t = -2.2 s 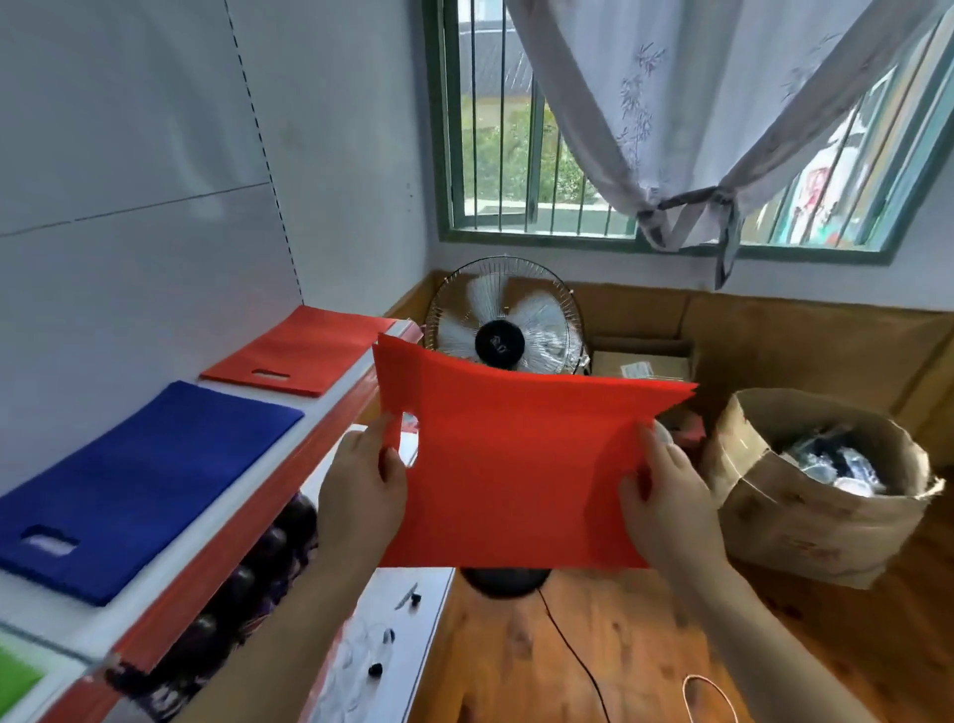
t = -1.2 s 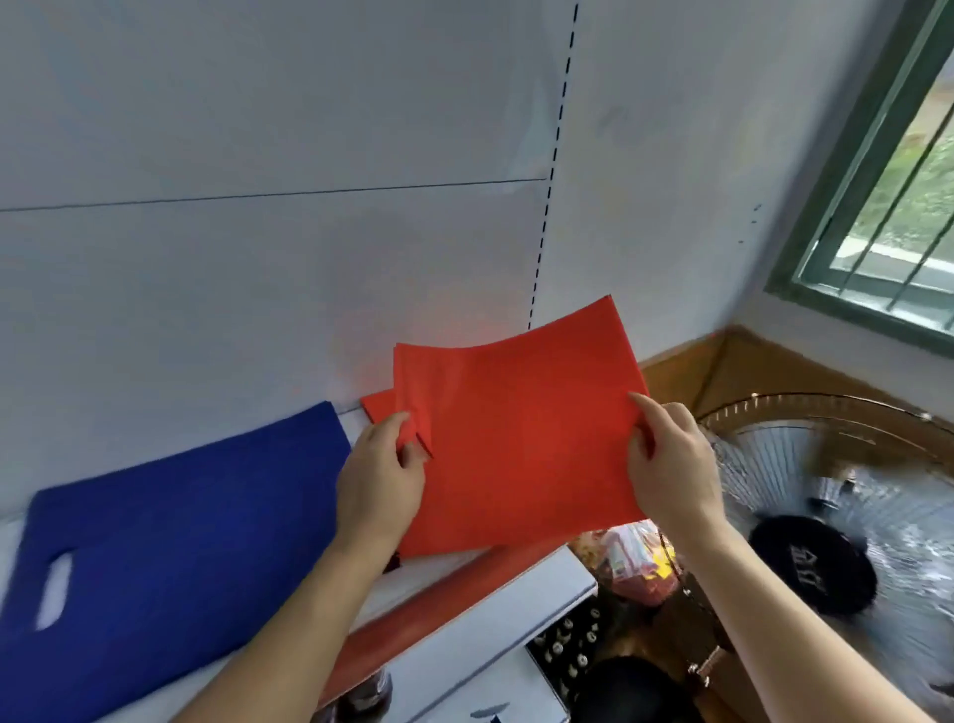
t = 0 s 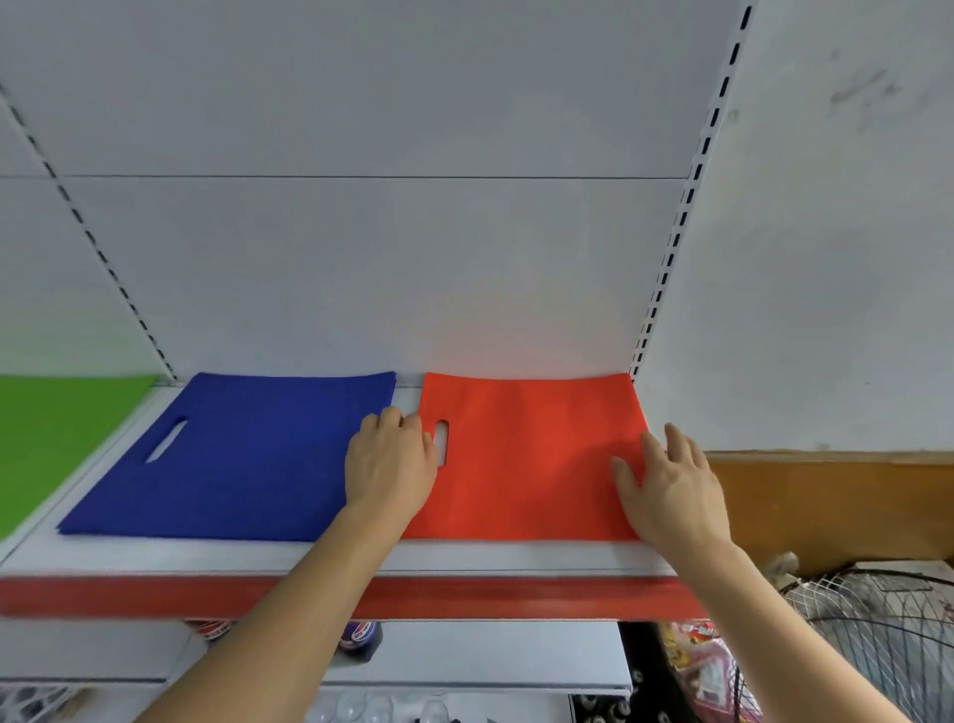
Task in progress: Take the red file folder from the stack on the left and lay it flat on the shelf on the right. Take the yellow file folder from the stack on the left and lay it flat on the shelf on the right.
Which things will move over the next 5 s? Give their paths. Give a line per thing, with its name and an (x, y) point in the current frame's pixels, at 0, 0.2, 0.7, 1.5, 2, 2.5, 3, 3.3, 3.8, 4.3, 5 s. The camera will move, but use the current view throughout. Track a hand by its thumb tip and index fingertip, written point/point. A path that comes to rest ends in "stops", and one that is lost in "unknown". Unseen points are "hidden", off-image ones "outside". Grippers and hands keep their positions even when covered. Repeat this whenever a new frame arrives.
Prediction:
left hand: (419, 434)/(410, 443) (407, 453)/(388, 438) (142, 538)/(101, 487) outside outside outside outside outside outside outside outside
right hand: (618, 465)/(646, 443) (579, 462)/(605, 427) (277, 516)/(325, 436) outside outside outside outside outside outside outside outside

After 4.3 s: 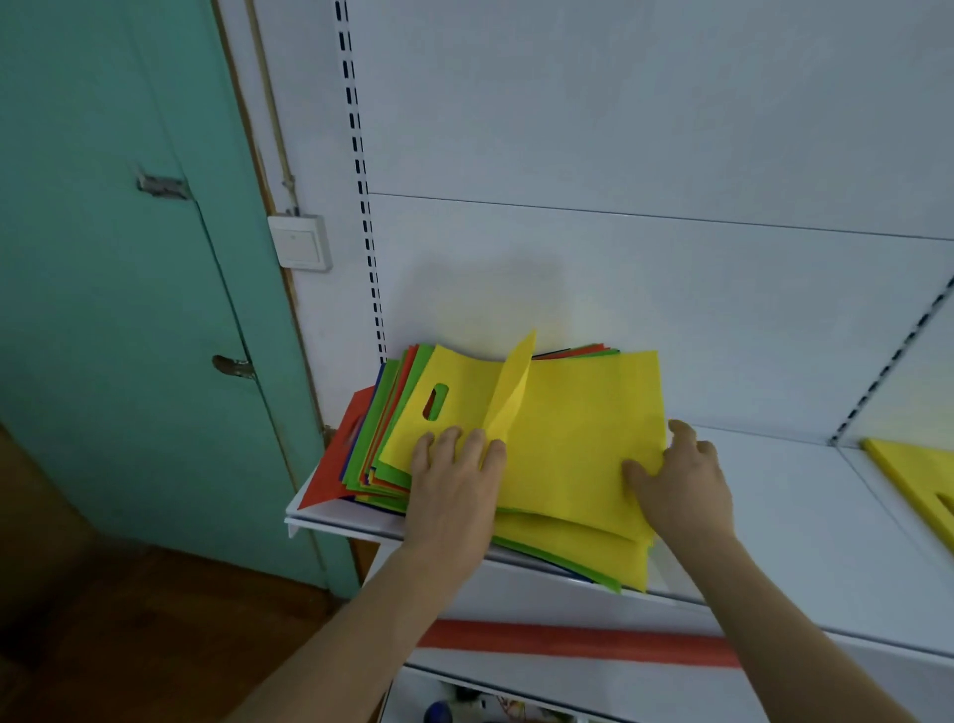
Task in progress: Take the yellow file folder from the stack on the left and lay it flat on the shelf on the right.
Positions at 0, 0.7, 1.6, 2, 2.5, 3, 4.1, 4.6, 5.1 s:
yellow file folder: (559, 432) (565, 439) (624, 371) (630, 357) (872, 466) outside outside outside outside
left hand: (474, 481)/(498, 437) (474, 498)/(497, 427) (511, 377)/(480, 349) (503, 362)/(514, 353) (655, 409)/(657, 436) outside (932, 543)/(907, 514) outside/(911, 539) (929, 551)/(852, 502)
right hand: (629, 469)/(671, 436) (637, 464)/(664, 433) (739, 405)/(757, 390) (732, 442)/(724, 427) outside outside outside outside outside

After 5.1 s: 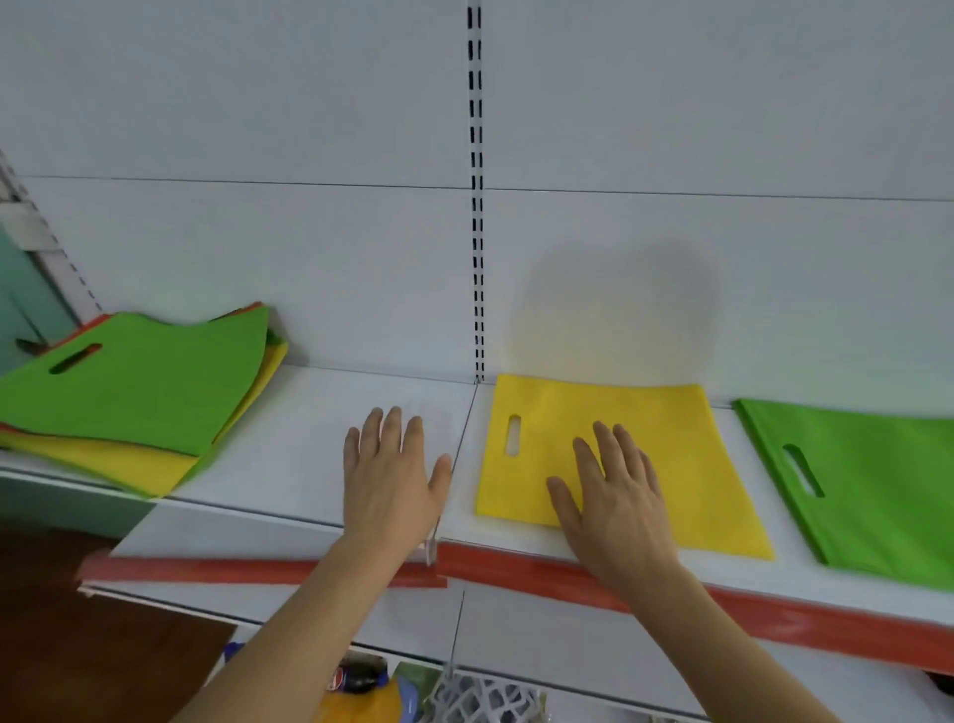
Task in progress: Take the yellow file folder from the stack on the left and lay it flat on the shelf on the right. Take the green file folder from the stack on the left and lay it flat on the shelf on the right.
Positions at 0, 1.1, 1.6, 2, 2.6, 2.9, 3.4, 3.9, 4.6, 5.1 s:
green file folder: (149, 380) (149, 380) (156, 375) (154, 379) (184, 385) (183, 358) (171, 317) (274, 389) (882, 722) outside
left hand: (442, 458)/(412, 425) (90, 409)/(61, 388) (104, 416)/(109, 405) (104, 418)/(106, 403) (124, 424)/(134, 388) (120, 396)/(115, 372) (102, 338)/(113, 351) (242, 369)/(228, 356) (630, 552)/(655, 510) (850, 505)/(862, 464)
right hand: (557, 482)/(581, 449) (167, 412)/(207, 386) (194, 409)/(221, 415) (197, 415)/(229, 414) (281, 402)/(298, 395) (301, 373)/(293, 368) (290, 391)/(288, 377) (404, 508)/(391, 482) outside outside

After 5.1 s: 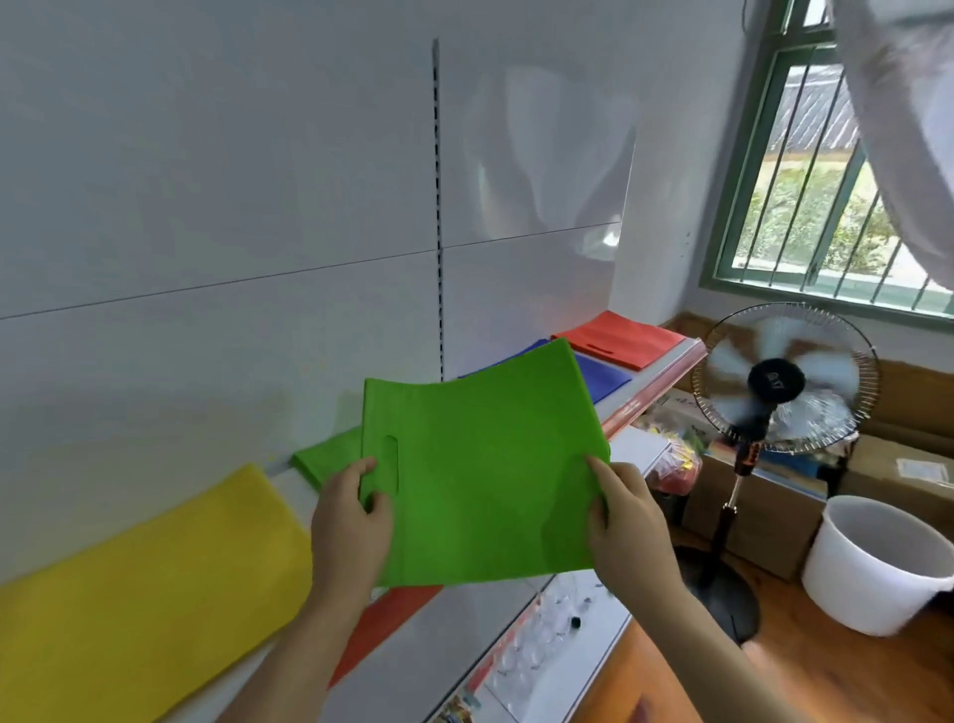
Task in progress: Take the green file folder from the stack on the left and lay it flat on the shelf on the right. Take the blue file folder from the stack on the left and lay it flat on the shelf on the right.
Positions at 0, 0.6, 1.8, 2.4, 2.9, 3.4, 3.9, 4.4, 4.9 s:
green file folder: (480, 474) (447, 421) (430, 452) (415, 452) stops
left hand: (376, 497)/(371, 462) (371, 464)/(353, 444) (361, 508)/(327, 505) outside unknown
right hand: (605, 512)/(593, 464) (527, 410)/(513, 389) (475, 444)/(469, 423) (231, 676)/(230, 592) outside unknown

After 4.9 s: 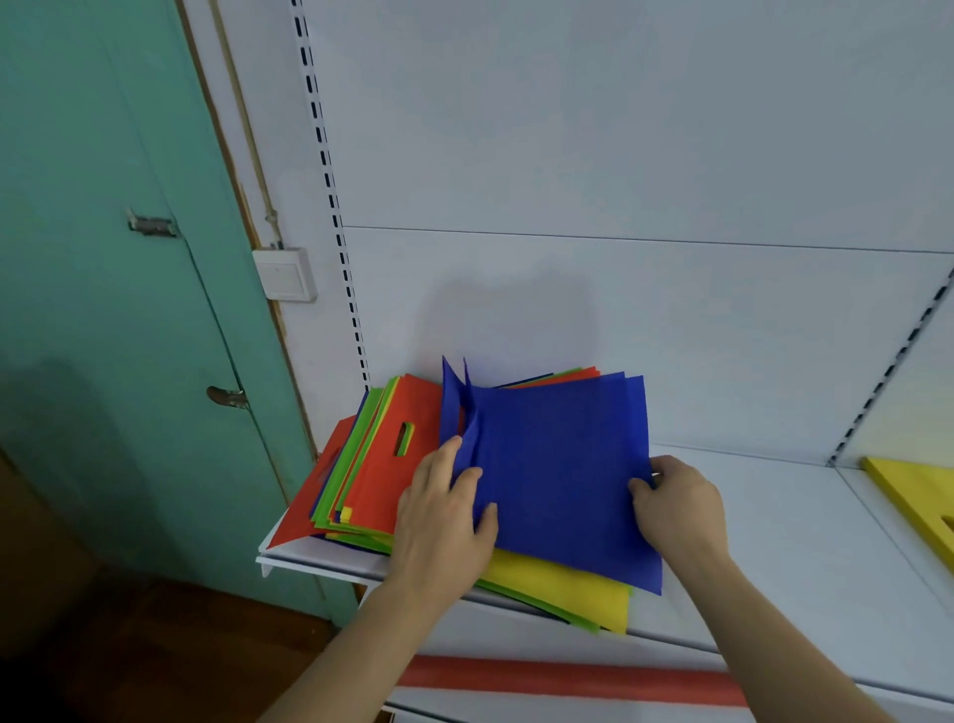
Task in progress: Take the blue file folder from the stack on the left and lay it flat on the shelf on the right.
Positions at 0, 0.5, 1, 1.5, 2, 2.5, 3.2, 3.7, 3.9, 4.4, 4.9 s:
blue file folder: (555, 470) (562, 464) (596, 404) (626, 401) (937, 554) outside hidden hidden hidden outside outside
left hand: (491, 506)/(478, 473) (442, 485)/(437, 443) (464, 406)/(468, 397) (475, 404)/(492, 406) (702, 464)/(714, 449) outside outside outside outside outside outside
right hand: (643, 486)/(646, 472) (688, 471)/(662, 452) (752, 429)/(764, 427) (766, 479)/(792, 438) outside unknown

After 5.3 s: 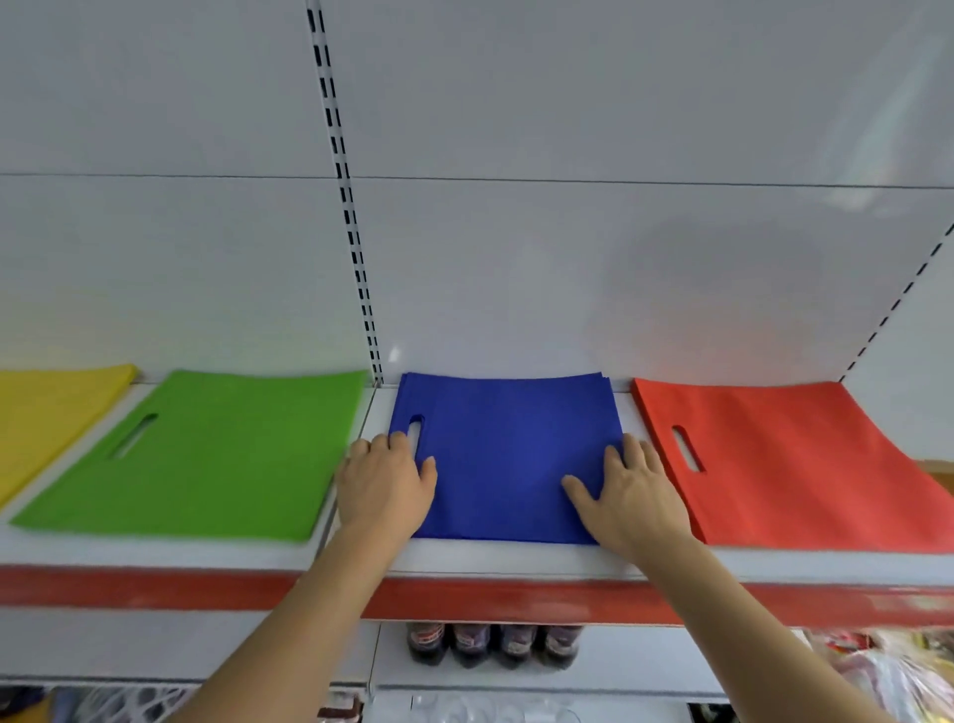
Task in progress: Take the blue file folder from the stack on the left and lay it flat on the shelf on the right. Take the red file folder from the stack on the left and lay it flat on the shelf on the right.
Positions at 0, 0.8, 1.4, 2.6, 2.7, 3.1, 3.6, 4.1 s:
blue file folder: (507, 455) (500, 476) hidden hidden hidden hidden hidden hidden
left hand: (432, 457)/(401, 454) (132, 542)/(76, 507) outside outside outside outside outside outside
right hand: (567, 476)/(610, 452) (250, 521)/(301, 459) outside outside outside outside outside outside

